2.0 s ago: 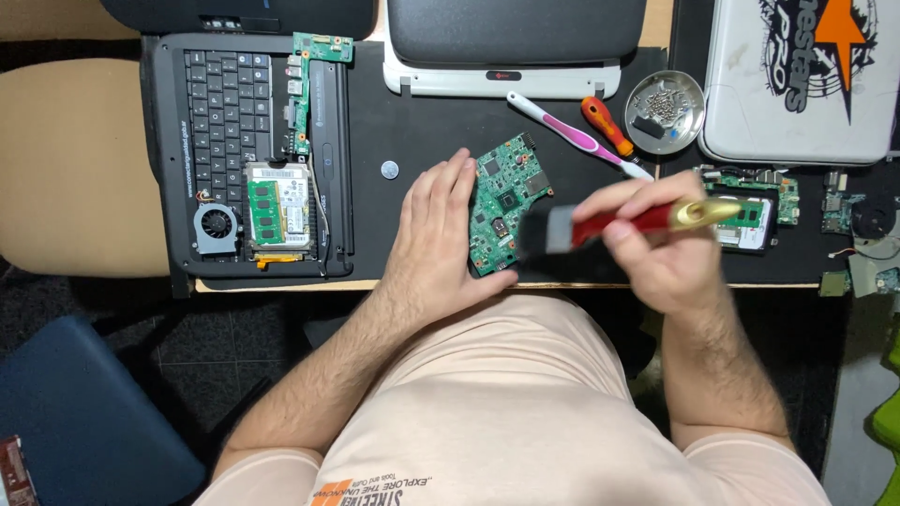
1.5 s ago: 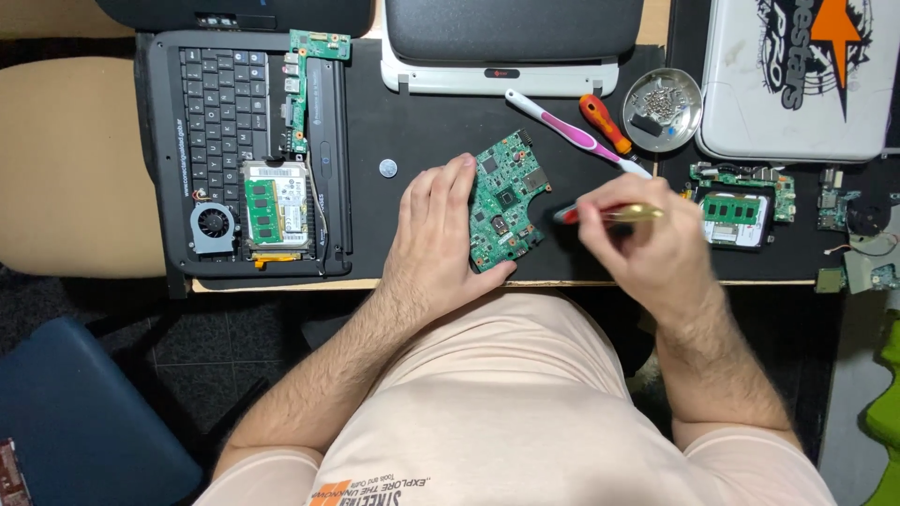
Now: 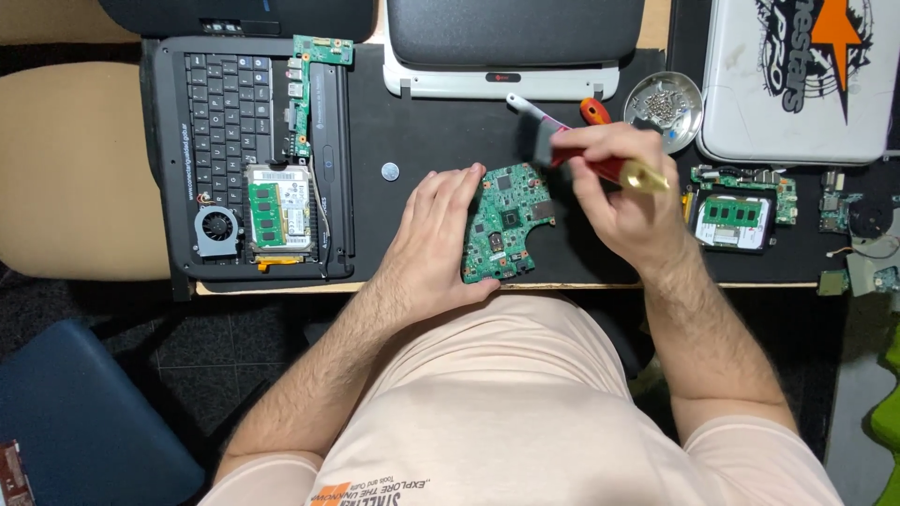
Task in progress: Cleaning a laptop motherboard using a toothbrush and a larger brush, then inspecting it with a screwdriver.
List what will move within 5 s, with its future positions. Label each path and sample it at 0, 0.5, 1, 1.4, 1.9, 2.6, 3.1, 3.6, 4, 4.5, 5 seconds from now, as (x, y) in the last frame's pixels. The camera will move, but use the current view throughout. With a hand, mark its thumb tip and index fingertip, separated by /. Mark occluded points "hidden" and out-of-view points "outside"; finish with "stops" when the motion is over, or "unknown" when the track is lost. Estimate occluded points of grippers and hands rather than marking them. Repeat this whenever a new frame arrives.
red-handled paintbrush: (591, 159) (612, 175) (626, 182) (606, 230) (611, 204) (614, 192) (547, 217) (537, 191) (528, 189) (565, 202) (573, 193)
left hand: (492, 284)/(478, 167) (492, 284)/(480, 167) (491, 284)/(480, 168) (492, 284)/(479, 167) (493, 286)/(478, 169) (489, 283)/(477, 168) (479, 288)/(441, 171) stops
right hand: (573, 155)/(592, 155) (600, 165)/(621, 169) (608, 168)/(634, 175) (577, 225)/(603, 215) (587, 193)/(613, 198) (598, 177)/(617, 184) (525, 213)/(543, 205) (515, 184)/(537, 177) (513, 183)/(526, 176) (550, 195)/(571, 193) (551, 185)/(570, 180)

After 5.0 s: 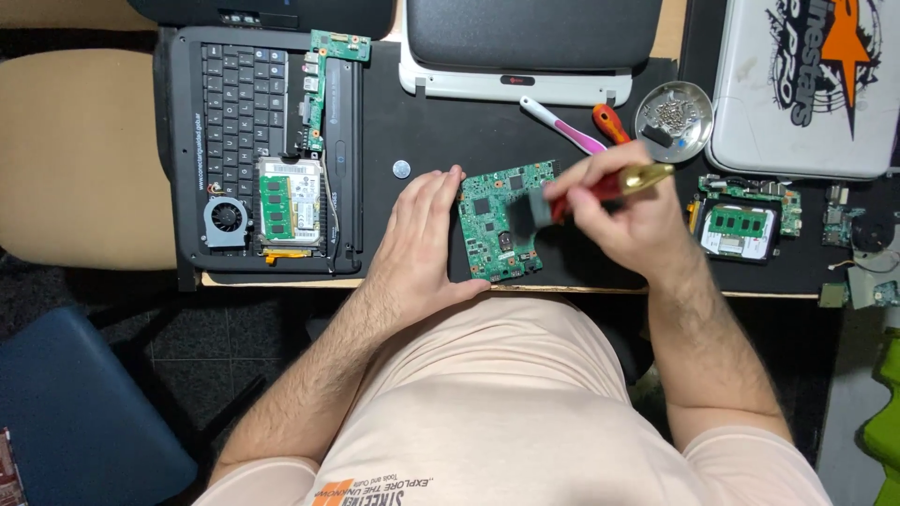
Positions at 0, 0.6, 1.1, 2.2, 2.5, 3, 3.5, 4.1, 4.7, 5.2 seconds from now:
red-handled paintbrush: (586, 195) (625, 180) (612, 175) (581, 229) (577, 225) (561, 170) (600, 221) (616, 201) (615, 164) (591, 223)
right hand: (565, 187)/(584, 183) (604, 164)/(626, 168) (597, 159)/(626, 163) (552, 223)/(574, 213) (545, 220)/(570, 211) (545, 165)/(565, 163) (572, 212)/(596, 200) (593, 190)/(624, 185) (609, 146)/(642, 147) (555, 211)/(591, 209)

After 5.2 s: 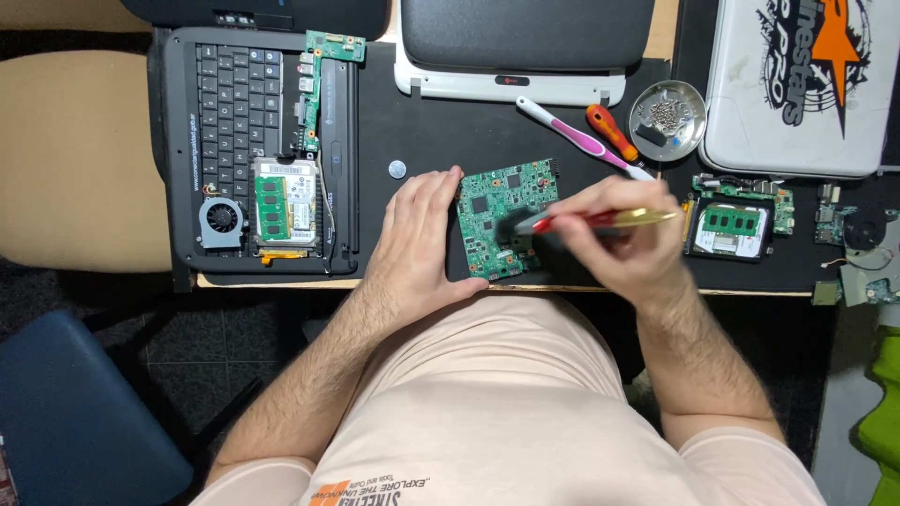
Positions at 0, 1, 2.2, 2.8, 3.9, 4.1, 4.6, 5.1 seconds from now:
green laptop motherboard: (506, 216) (506, 218) (505, 218) (504, 223) (515, 223) (528, 225) (536, 206) (507, 213)
red-handled paintbrush: (586, 222) (560, 218) (590, 223) (493, 120) (463, 123) stops
left hand: (481, 284)/(456, 168) (480, 284)/(455, 170) (482, 284)/(456, 171) (481, 286)/(454, 171) (490, 278)/(466, 226) (478, 270)/(466, 223) (462, 240)/(433, 188) (481, 269)/(467, 190)
right hand: (550, 211)/(586, 208) (548, 209)/(569, 211) (571, 214)/(595, 207) (517, 124)/(525, 116) (529, 273)/(510, 167) (525, 203)/(523, 161) (575, 212)/(585, 157) (534, 251)/(556, 208)

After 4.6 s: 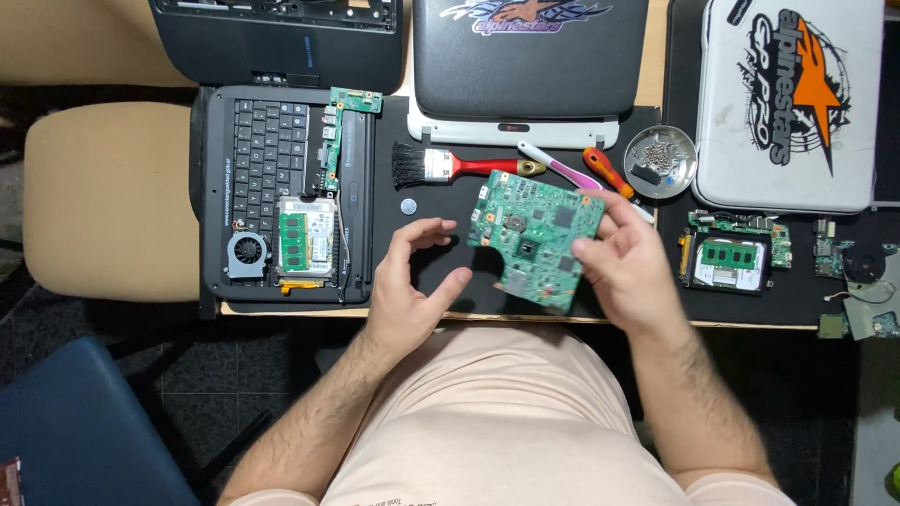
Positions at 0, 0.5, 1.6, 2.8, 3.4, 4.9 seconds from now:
green laptop motherboard: (536, 239) (508, 246) (505, 255) stops
silver coin cell battery: (408, 207) (408, 207) (414, 210) (508, 255) (508, 260) hidden
orange-handled screwdriver: (609, 173) (609, 173) (609, 173) (609, 173) (609, 173) (585, 202)
left hand: (466, 271)/(440, 223) (486, 299)/(472, 224) (413, 216)/(404, 207) (503, 258)/(504, 240) (497, 262)/(508, 250) (509, 276)/(495, 243)
right hand: (574, 245)/(582, 194) (536, 282)/(557, 241) (549, 280)/(553, 271) (518, 257)/(521, 237) (512, 273)/(519, 252) (586, 191)/(607, 188)

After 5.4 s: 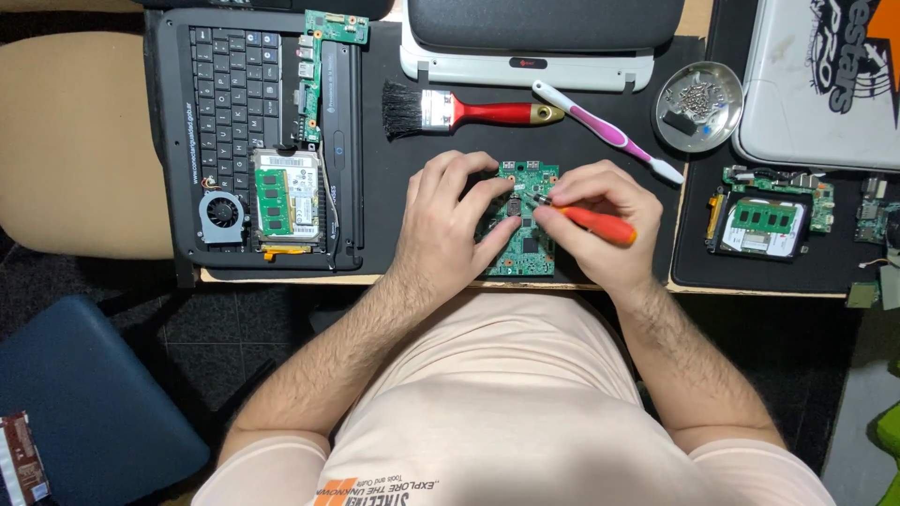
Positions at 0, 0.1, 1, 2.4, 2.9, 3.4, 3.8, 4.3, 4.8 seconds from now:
orange-handled screwdriver: (584, 219) (574, 223) (568, 232) (566, 220) (546, 255) (563, 212) (557, 229) (571, 197) (607, 240)
left hand: (512, 216)/(506, 185) (513, 217)/(506, 185) (511, 216)/(501, 162) (512, 216)/(503, 167) (511, 215)/(503, 167) (512, 215)/(502, 175) (513, 214)/(503, 176) (512, 215)/(502, 174) (430, 201)/(430, 168)
right hand: (535, 211)/(556, 199) (533, 216)/(549, 201) (527, 211)/(545, 216) (529, 203)/(544, 202) (520, 220)/(526, 233) (530, 206)/(540, 197) (522, 212)/(538, 213) (534, 198)/(544, 188) (560, 215)/(574, 216)

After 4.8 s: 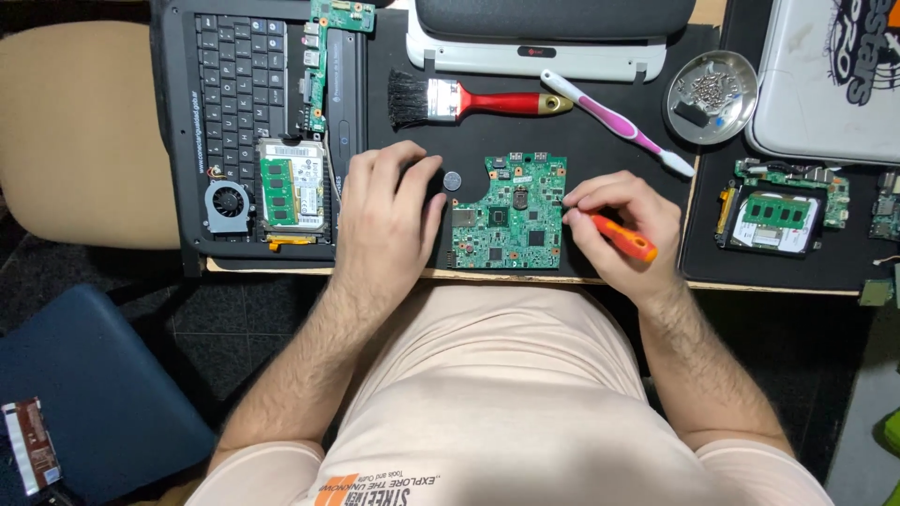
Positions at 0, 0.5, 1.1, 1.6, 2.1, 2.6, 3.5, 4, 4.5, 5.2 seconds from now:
silver coin cell battery: (451, 181) (466, 178) (527, 185) (529, 198) (529, 197) stops
orange-handled screwdriver: (615, 233) (621, 231) (628, 231) (578, 237) (575, 236) (573, 237) (564, 237) (597, 242) (588, 218) (577, 238)
left hand: (436, 192)/(436, 159) (459, 182)/(453, 164) (522, 203)/(521, 187) (519, 202)/(522, 201) (518, 202)/(521, 199) (517, 200)/(518, 199) (511, 196)/(507, 180) (511, 186)/(502, 180) (526, 236)/(525, 201) (524, 233)/(522, 200)
right hand: (567, 207)/(581, 209) (575, 201)/(583, 208) (581, 203)/(589, 206) (545, 208)/(537, 202) (542, 211)/(536, 204) (540, 213)/(531, 203) (538, 211)/(532, 206) (570, 208)/(566, 208) (544, 206)/(560, 199) (539, 215)/(541, 218)

